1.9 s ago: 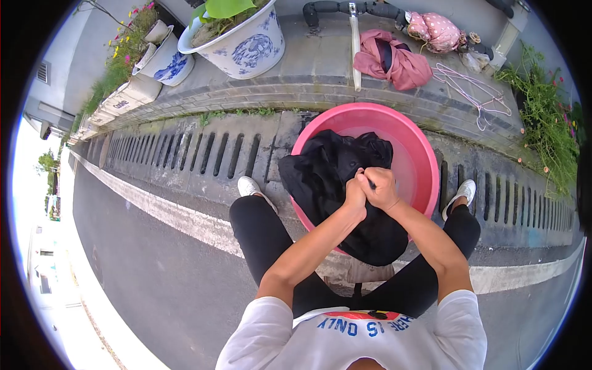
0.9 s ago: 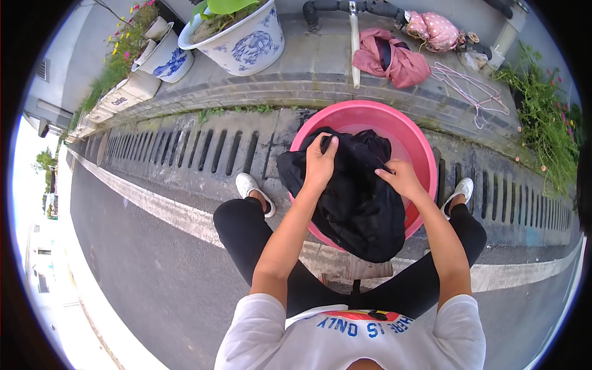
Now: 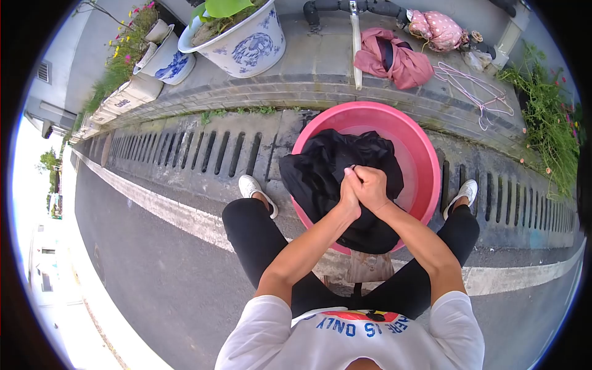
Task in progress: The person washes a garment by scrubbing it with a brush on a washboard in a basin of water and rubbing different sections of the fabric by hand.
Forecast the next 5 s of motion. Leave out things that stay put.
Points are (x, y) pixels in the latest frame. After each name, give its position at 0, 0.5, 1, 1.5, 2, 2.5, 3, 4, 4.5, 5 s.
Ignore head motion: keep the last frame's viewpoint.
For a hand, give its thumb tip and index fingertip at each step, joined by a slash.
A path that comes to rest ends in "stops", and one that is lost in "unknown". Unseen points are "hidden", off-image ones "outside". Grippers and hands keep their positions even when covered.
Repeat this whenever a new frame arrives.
black garment: (340, 183) (339, 186) (351, 201) (350, 192) (353, 186) (336, 176) (336, 180) (337, 180) (347, 186) (349, 188)
left hand: (356, 168)/(369, 169) (360, 177)/(368, 186) (368, 184)/(355, 172) (339, 158)/(328, 162) (348, 155)/(353, 155) (353, 164)/(362, 164) (356, 171)/(367, 172) (360, 175)/(367, 184) (349, 163)/(353, 183) (335, 158)/(320, 173)
right hand: (342, 179)/(356, 186) (364, 157)/(369, 172) (377, 164)/(377, 178) (376, 190)/(378, 188) (399, 148)/(393, 148) (348, 173)/(364, 179) (347, 177)/(364, 183) (355, 178)/(365, 188) (379, 155)/(381, 173) (395, 163)/(386, 176)

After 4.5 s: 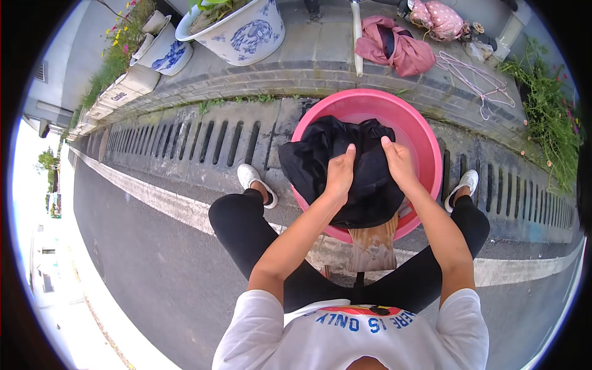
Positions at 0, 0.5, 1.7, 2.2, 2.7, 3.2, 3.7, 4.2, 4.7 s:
black garment: (350, 171) (352, 173) (357, 172) (354, 174) (357, 174) (356, 172) (357, 172) (350, 167) (335, 162)
left hand: (351, 148)/(355, 168) (337, 142)/(321, 158) (350, 165)/(345, 167) (340, 158)/(333, 164) (306, 155)/(300, 163) (334, 174)/(327, 170) (352, 166)/(350, 167) (339, 152)/(341, 154) (352, 164)/(360, 162)
right hand: (382, 140)/(384, 158) (399, 148)/(390, 161) (388, 156)/(391, 166) (391, 181)/(392, 182) (416, 164)/(412, 174) (401, 176)/(404, 181) (405, 183)/(408, 182) (387, 150)/(386, 152) (342, 178)/(352, 183)

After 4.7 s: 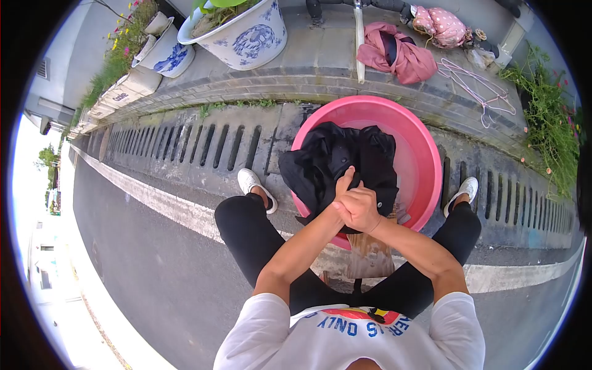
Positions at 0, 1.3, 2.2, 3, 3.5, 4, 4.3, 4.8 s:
black garment: (335, 170) (351, 178) (336, 171) (338, 174) (347, 181) (338, 173) stops
left hand: (352, 173)/(360, 171) (358, 155)/(359, 160) (357, 167)/(365, 172) (364, 166)/(372, 175) (361, 169)/(357, 170) (361, 165)/(366, 178) (363, 170)/(373, 170) (364, 177)/(371, 179)
right hand: (342, 187)/(351, 192) (396, 156)/(391, 156) (336, 197)/(348, 200) (377, 154)/(380, 166) (388, 155)/(384, 160) (340, 203)/(355, 202) (350, 176)/(361, 185) (353, 186)/(365, 193)

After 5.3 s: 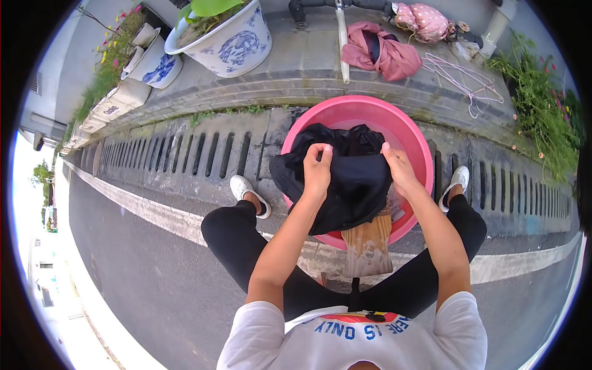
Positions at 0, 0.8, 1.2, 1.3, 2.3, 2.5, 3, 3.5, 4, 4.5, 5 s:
black garment: (338, 178) (349, 183) (349, 182) (349, 182) (340, 176) (338, 176) (320, 187) (319, 186) (317, 188) (321, 193) (340, 185)
left hand: (330, 146)/(333, 150) (345, 198)/(339, 193) (329, 157)/(326, 164) (329, 155)/(326, 162) (325, 145)/(323, 152) (320, 144)/(319, 152) (330, 150)/(330, 159) (353, 165)/(364, 169) (356, 166)/(362, 173) (362, 154)/(353, 169) (331, 163)/(316, 164)
right hand: (387, 143)/(379, 161) (390, 168)/(387, 166) (396, 152)/(387, 150) (393, 154)/(384, 152) (390, 138)/(382, 139) (388, 143)/(381, 147) (347, 172)/(349, 166) (348, 169)/(356, 178) (350, 172)/(355, 177) (375, 194)/(370, 179) (396, 157)/(400, 154)

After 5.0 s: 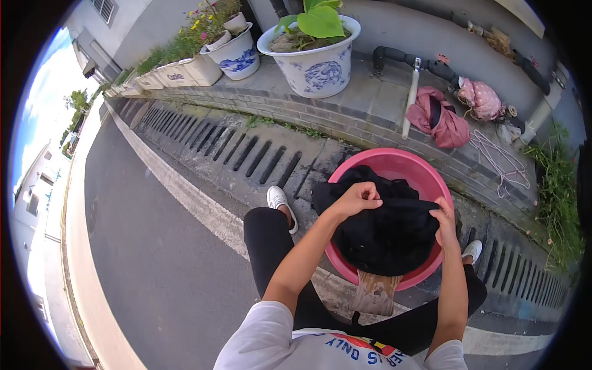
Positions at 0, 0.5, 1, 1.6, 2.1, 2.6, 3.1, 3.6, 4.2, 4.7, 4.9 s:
black garment: (381, 222) (388, 222) (389, 218) (374, 205) (372, 208) (379, 219) (386, 220) (384, 220) (383, 219) (362, 217) (359, 216)
left hand: (380, 202)/(368, 198) (379, 201)/(376, 197) (393, 191)/(393, 194) (385, 210)/(394, 213) (392, 214)/(395, 221) (396, 200)/(389, 215) (392, 229)/(385, 224) (380, 189)/(378, 187) (380, 195)/(380, 192) (387, 206)/(395, 219) (390, 203)/(398, 215)
right hand: (432, 212)/(436, 210) (429, 209)/(429, 204) (430, 195)/(430, 200) (376, 223)/(385, 231) (389, 213)/(392, 224) (409, 230)/(408, 228) (435, 198)/(428, 204) (410, 214)/(406, 213) (411, 210)/(411, 209) (386, 216)/(393, 225) (387, 218)/(391, 228)

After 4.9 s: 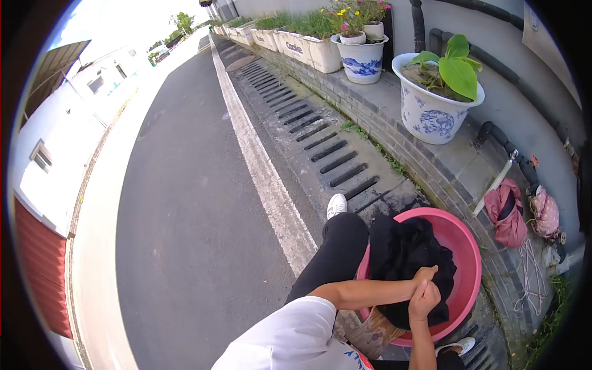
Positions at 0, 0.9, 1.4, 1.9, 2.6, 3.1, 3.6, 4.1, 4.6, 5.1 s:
black garment: (409, 264) (407, 265) (406, 268) (411, 277) (406, 267) (407, 269) (410, 276) (413, 278) (406, 266) (407, 265)
left hand: (437, 267)/(436, 280) (434, 274)/(433, 286) (442, 280)/(441, 278) (443, 256)/(437, 259) (436, 276)/(437, 287) (450, 269)/(445, 281) (442, 266)/(441, 260) (446, 265)/(445, 261) (439, 271)/(442, 281) (438, 278)/(439, 285)
right hand: (433, 278)/(430, 288) (429, 281)/(426, 288) (458, 273)/(452, 280) (466, 274)/(461, 274) (445, 270)/(439, 281) (462, 268)/(449, 278) (446, 290)/(453, 281) (472, 275)/(465, 273) (440, 269)/(439, 280) (425, 281)/(422, 289)

